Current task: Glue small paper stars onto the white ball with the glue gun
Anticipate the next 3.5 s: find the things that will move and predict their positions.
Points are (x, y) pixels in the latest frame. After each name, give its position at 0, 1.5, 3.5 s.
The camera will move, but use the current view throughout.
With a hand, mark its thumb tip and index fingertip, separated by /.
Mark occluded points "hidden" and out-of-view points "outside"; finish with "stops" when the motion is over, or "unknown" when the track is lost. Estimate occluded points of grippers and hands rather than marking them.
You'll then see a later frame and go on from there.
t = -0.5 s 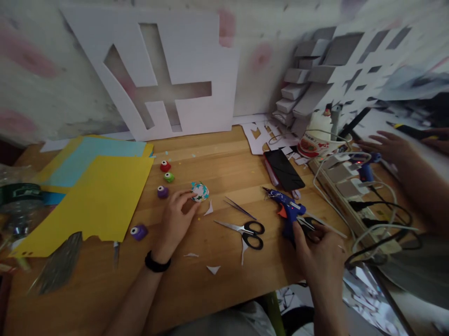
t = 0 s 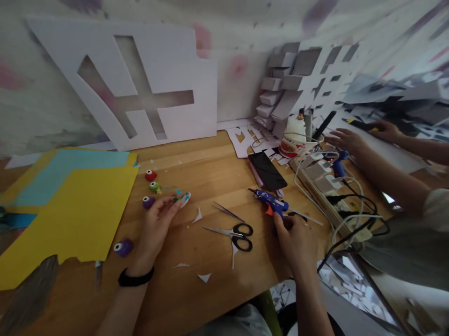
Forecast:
white ball with paper stars: (182, 199) (200, 291) (164, 259)
blue glue gun with orange trigger: (275, 204) (253, 252) (243, 326)
left hand: (180, 201)/(177, 201) outside/(190, 252) (165, 289)/(155, 236)
right hand: (275, 212)/(277, 221) (221, 268)/(229, 251) outside/(222, 303)

